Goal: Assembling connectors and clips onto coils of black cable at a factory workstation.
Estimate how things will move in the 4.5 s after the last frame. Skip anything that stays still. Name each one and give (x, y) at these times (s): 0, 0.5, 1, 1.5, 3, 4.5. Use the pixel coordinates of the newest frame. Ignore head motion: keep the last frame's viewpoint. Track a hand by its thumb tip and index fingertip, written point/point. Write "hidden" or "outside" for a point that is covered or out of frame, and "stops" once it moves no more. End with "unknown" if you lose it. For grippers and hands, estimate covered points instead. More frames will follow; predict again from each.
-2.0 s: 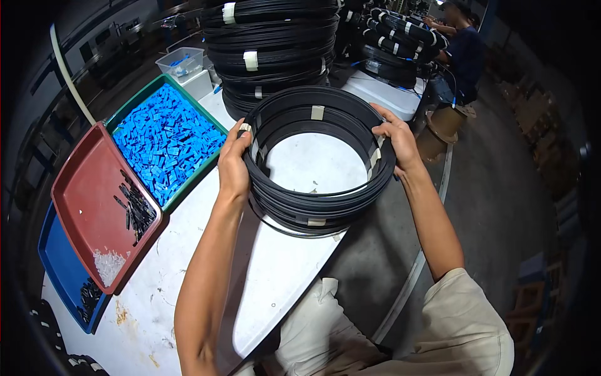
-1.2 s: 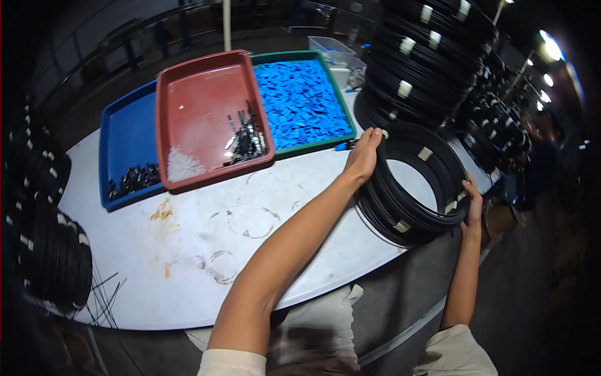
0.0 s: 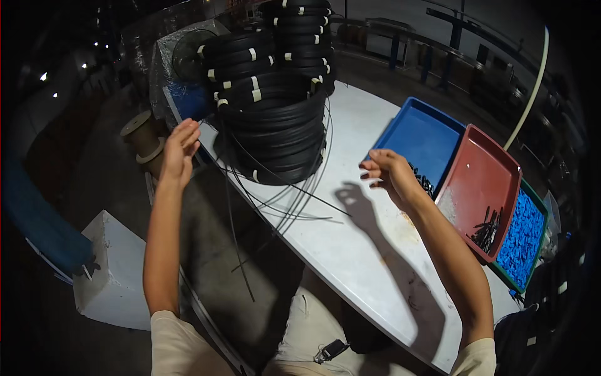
taped coil of black cable: (270, 102) (275, 102) (277, 100) (391, 219) (426, 308) (412, 314)
left hand: (190, 125)/(192, 120) (239, 104)/(218, 106) (233, 108)/(218, 91) (341, 168)/(377, 128) (323, 264)/(320, 260) (351, 258)/(354, 249)
right hand: (371, 155)/(368, 159) (313, 88)/(335, 98) (324, 94)/(344, 84) (413, 287)/(387, 275) (456, 282)/(458, 270) (451, 236)/(448, 231)

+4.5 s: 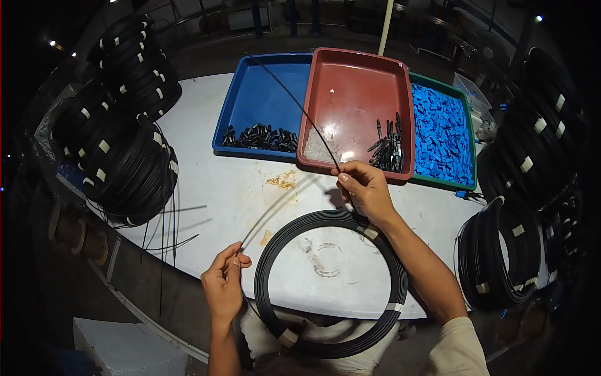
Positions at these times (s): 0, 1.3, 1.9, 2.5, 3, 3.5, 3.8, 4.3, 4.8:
taped coil of black cable: (331, 284) (332, 278) (335, 284) (349, 286) (348, 277) stops
left hand: (235, 256)/(237, 244) (317, 226)/(327, 202) (347, 234)/(362, 216) (370, 242)/(376, 224) (275, 169)/(281, 164) (254, 135)/(264, 132) (251, 130)/(259, 125) (249, 134)/(260, 130) (271, 138)/(281, 130)
right hand: (339, 177)/(333, 173) (295, 144)/(295, 138) (335, 154)/(334, 149) (338, 172)/(338, 171) (341, 188)/(339, 184) (336, 201)/(337, 200) (335, 202)/(338, 201) (335, 206)/(337, 204) (334, 206)/(334, 205)

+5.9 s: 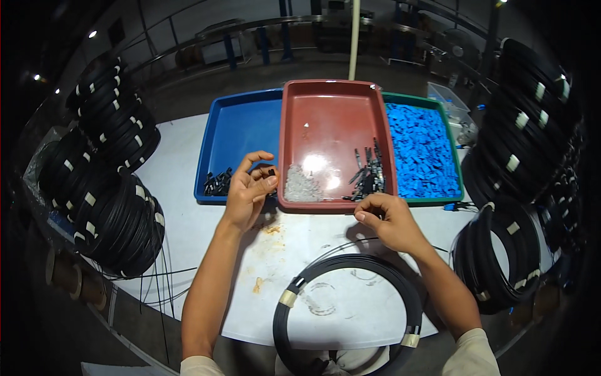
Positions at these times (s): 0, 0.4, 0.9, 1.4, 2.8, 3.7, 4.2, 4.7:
small black connector cap: (271, 173) (334, 208) (346, 226) (349, 229) (358, 236) hidden hidden hidden
left hand: (277, 179)/(270, 161) (334, 210)/(327, 202) (343, 233)/(341, 223) (347, 238)/(345, 227) (351, 245)/(352, 233) (353, 248)/(354, 234) (343, 267)/(347, 244) (348, 183)/(346, 175)
right hand: (357, 216)/(359, 215) (370, 221)/(370, 222) (368, 234)/(370, 232) (371, 232)/(373, 231) (366, 240)/(365, 232) (363, 240)/(362, 235) (362, 242)/(361, 237) (368, 241)/(367, 238)

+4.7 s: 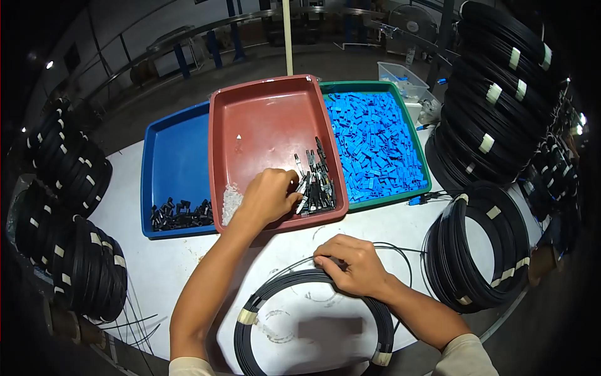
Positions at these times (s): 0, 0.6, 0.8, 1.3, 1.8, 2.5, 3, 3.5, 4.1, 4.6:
slim black connector body: hidden hidden hidden hidden (292, 226) (295, 253) (294, 256) stops
left hand: (296, 194)/(292, 185) (282, 178)/(285, 171) (288, 186)/(287, 181) (289, 193)/(290, 177) (294, 236)/(299, 218) (298, 259)/(298, 247) (294, 263)/(291, 248) (299, 261)/(284, 235) (301, 263)/(288, 247) (301, 265)/(291, 251)

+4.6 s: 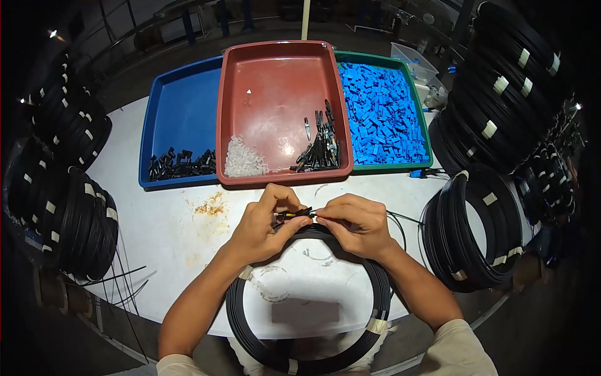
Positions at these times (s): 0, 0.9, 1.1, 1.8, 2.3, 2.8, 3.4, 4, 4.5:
slim black connector body: (297, 213) (301, 220) (301, 223) (295, 217) (305, 219) (304, 217) (313, 216) stops
left hand: (300, 221)/(292, 204) (308, 225)/(307, 212) (308, 226)/(308, 217) (301, 222)/(299, 213) (307, 228)/(307, 217) (302, 221)/(302, 209) (305, 228)/(307, 220) (308, 229)/(311, 221) (305, 225)/(306, 217)

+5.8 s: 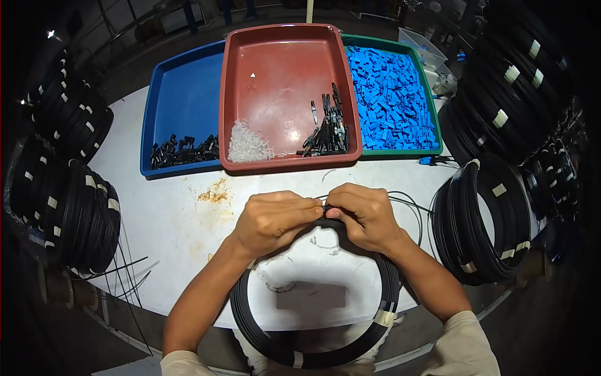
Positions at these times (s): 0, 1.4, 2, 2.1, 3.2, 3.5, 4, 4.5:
taped coil of black cable: (315, 293) (316, 288) (314, 289) (314, 289) (315, 285) (313, 279) (311, 271) (312, 273)
slim black connector body: (324, 207) (310, 201) (313, 201) (314, 201) (317, 199) (317, 205) hidden hidden
left hand: (315, 217)/(319, 211) (307, 206)/(291, 163) (308, 206)/(284, 166) (307, 207)/(286, 168) (260, 153)/(260, 147) (245, 148)/(251, 145) (277, 156)/(283, 152) (262, 140)/(264, 137)
right hand: (329, 212)/(331, 203) (346, 210)/(321, 201) (342, 211)/(323, 200) (343, 211)/(325, 199) (338, 209)/(326, 197) (343, 215)/(327, 201) stops

